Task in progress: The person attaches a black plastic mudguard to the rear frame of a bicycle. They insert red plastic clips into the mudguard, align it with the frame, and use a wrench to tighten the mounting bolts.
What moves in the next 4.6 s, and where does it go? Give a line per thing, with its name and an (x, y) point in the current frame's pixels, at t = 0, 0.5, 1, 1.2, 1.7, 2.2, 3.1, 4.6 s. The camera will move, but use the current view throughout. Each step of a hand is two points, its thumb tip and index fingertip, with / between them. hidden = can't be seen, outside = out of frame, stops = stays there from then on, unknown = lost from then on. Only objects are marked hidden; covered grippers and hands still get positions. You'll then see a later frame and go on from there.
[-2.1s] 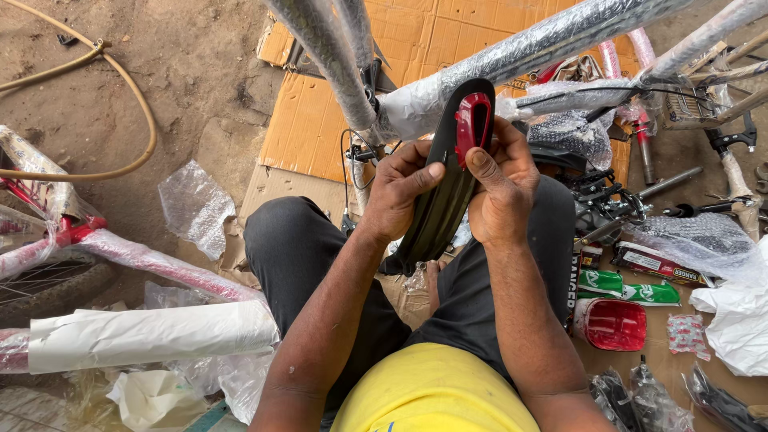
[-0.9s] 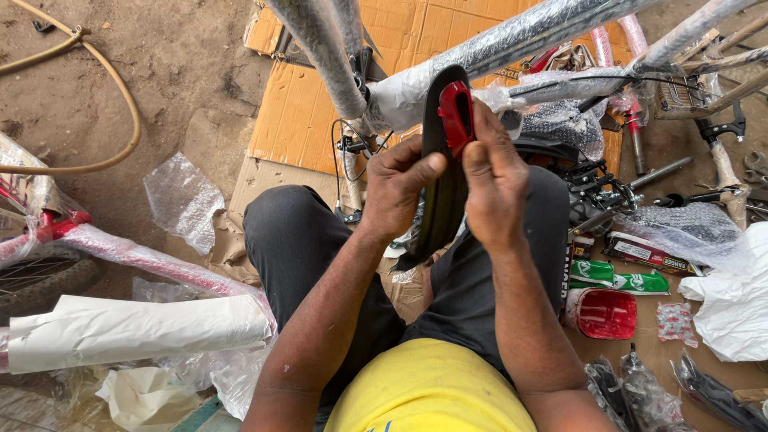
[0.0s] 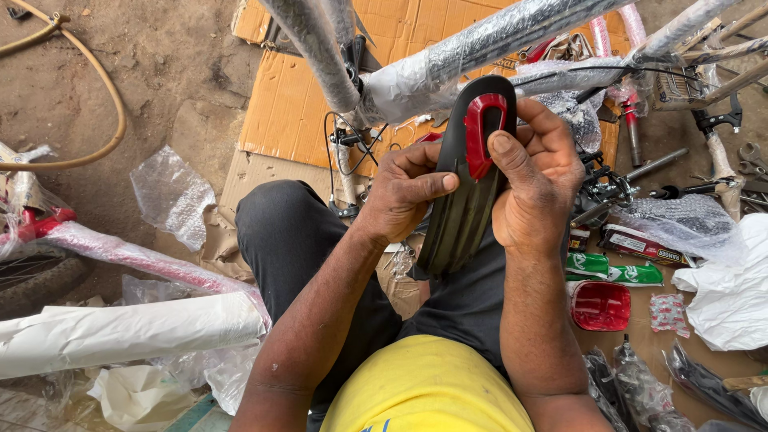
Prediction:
black plastic mudguard with red insert: (464, 186) (460, 184) (454, 193) (465, 197) (459, 182) (459, 182) (523, 234) (441, 175)
left hand: (450, 179)/(459, 154) (449, 175)/(454, 158) (446, 175)/(456, 150) (468, 186)/(471, 153) (439, 158)/(449, 133) (430, 154)/(453, 142) (314, 160)/(410, 112) (446, 164)/(438, 122)
right hand: (502, 139)/(519, 105) (485, 145)/(509, 106) (475, 147)/(496, 111) (520, 134)/(526, 110) (511, 152)/(510, 112) (490, 171)/(505, 126) (429, 230)/(432, 219) (470, 166)/(476, 136)

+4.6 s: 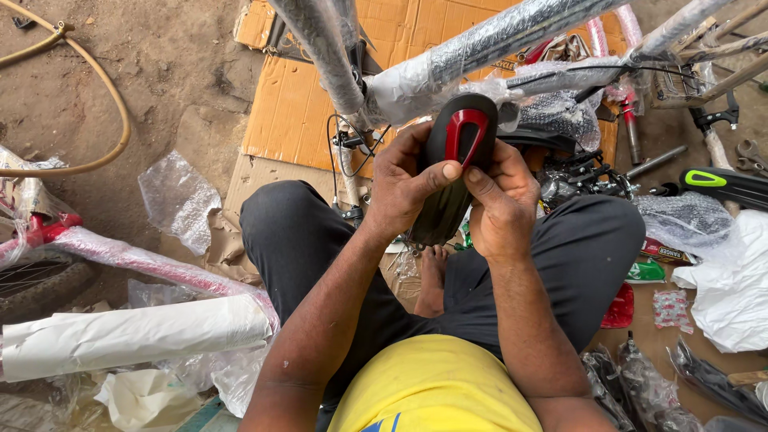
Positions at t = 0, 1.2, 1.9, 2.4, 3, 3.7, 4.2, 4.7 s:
black plastic mudguard with red insert: (449, 180) (444, 170) (441, 184) (439, 175) (444, 163) (435, 180) (455, 197) (449, 195)
left hand: (454, 169)/(445, 128) (430, 138)/(432, 126) (441, 185)/(439, 147) (446, 176)/(437, 142) (453, 184)/(454, 162) (418, 149)/(434, 153) (451, 184)/(448, 134) (459, 185)/(465, 151)
right hand: (478, 170)/(483, 141) (428, 166)/(434, 154) (469, 158)/(482, 124) (459, 159)/(471, 134) (451, 172)/(460, 154) (444, 167)/(457, 141) (459, 159)/(469, 132) (455, 165)/(464, 144)

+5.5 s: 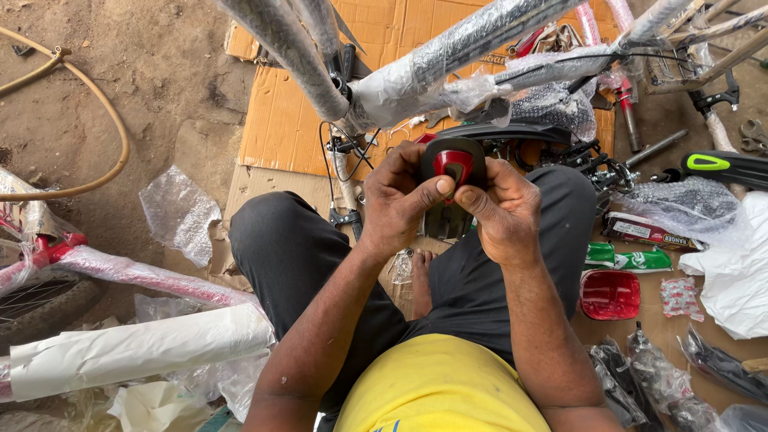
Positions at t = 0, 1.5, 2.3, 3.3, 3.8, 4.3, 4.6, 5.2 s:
black plastic mudguard with red insert: (450, 186) (507, 225) (541, 233) (468, 264) (466, 262) (474, 258) (476, 259) (496, 255)
left hand: (447, 181)/(439, 156) (287, 152)/(321, 124) (341, 144)/(375, 131) (390, 131)/(423, 144) (387, 131)/(412, 168) (439, 148)/(437, 144) (438, 149)/(436, 144) (418, 151)/(424, 141)
right hand: (466, 189)/(460, 168) (407, 179)/(410, 150) (437, 178)/(442, 140) (437, 151)/(443, 160) (436, 154)/(434, 147) (454, 148)/(455, 134) (451, 149)/(450, 140) (446, 143)/(445, 116)

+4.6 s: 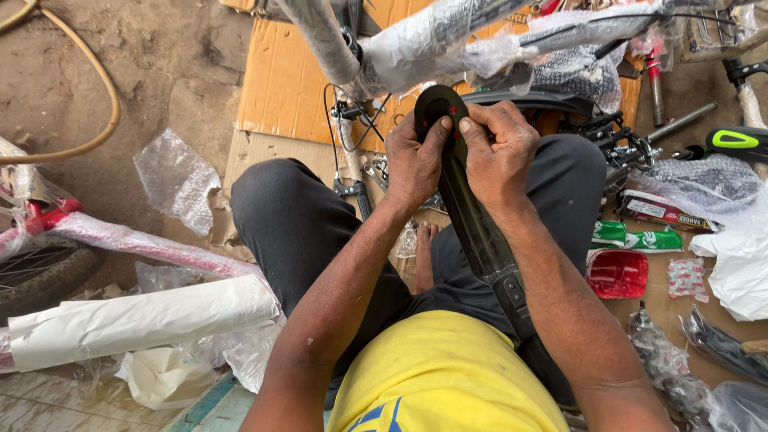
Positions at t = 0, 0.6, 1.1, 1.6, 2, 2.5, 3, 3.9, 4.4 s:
black plastic mudguard with red insert: (485, 238) (506, 235) (504, 237) (503, 242) (504, 237) (509, 236) (511, 225) (401, 147) (209, 149)
left hand: (449, 120)/(447, 115) (427, 122)/(433, 112) (435, 123)/(438, 115) (442, 126)/(442, 123) (439, 127)/(442, 127) (455, 141)/(459, 132) (449, 128)/(453, 115) (310, 115)/(373, 74) (97, 172)/(149, 91)
right hand: (463, 120)/(463, 111) (459, 113)/(458, 83) (449, 113)/(448, 96) (446, 115)/(453, 100) (476, 136)/(471, 110) (485, 130)/(480, 114) (482, 152)/(478, 119) (428, 242)/(442, 134) (361, 210)/(354, 164)

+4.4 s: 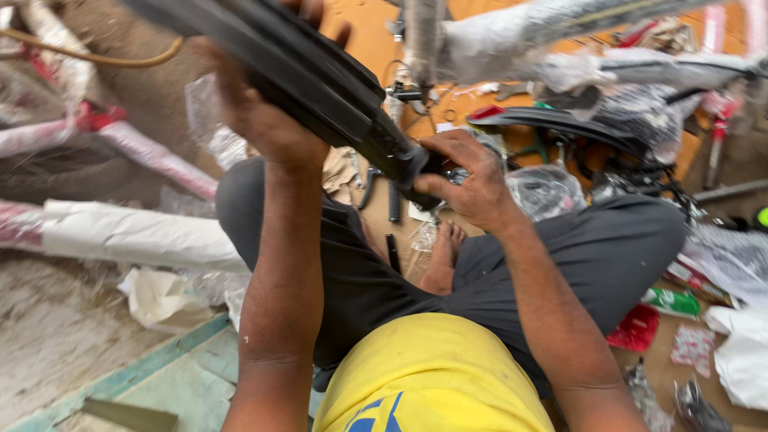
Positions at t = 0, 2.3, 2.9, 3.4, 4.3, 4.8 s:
black plastic mudguard with red insert: (306, 78) (242, 54) (273, 79) (306, 75) (532, 78) (595, 114)
left hand: (212, 64)/(275, 4) (183, 49)/(229, 3) (247, 92)/(300, 28) (318, 88)/(329, 58) (501, 179)/(481, 88) (409, 188)/(408, 189)
right hand: (419, 182)/(427, 136) (535, 109)/(537, 73) (398, 183)/(423, 107) (399, 176)/(403, 117) (480, 124)/(519, 65) (615, 99)/(637, 75)

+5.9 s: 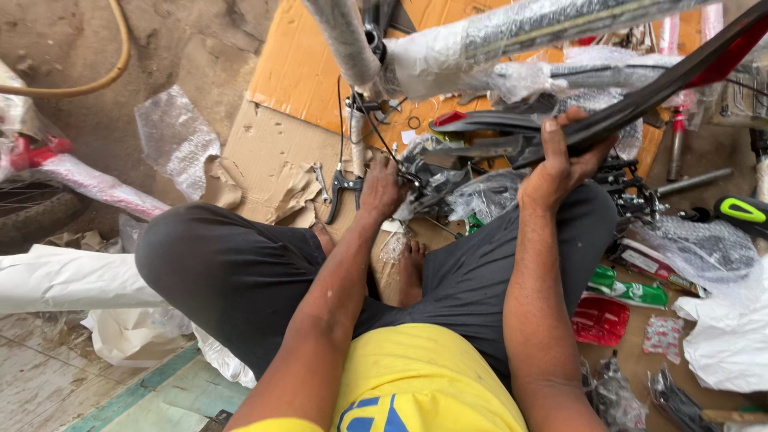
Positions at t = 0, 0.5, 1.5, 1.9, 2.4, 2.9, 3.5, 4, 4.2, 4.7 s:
black plastic mudguard with red insert: (600, 120) (463, 112) (396, 177) stops
black brake caliper with bolt: (422, 182) (285, 162) (318, 137) (317, 137) (320, 137) (345, 144) (337, 145) (343, 145) stops
left hand: (414, 182)/(399, 161) (270, 131)/(305, 126) (327, 117)/(349, 122) (326, 116)/(346, 122) (330, 113)/(349, 122) (345, 117)/(364, 119) (338, 119)/(359, 119) (346, 121)/(366, 117) stops
right hand: (550, 127)/(612, 112) (462, 155)/(501, 103) (377, 133)/(378, 121) (384, 130)/(377, 121) (379, 128)/(375, 120) (370, 134)/(368, 128) (384, 133)/(383, 123) (369, 144)/(369, 131) (366, 147)/(365, 134) (374, 141)/(375, 132)

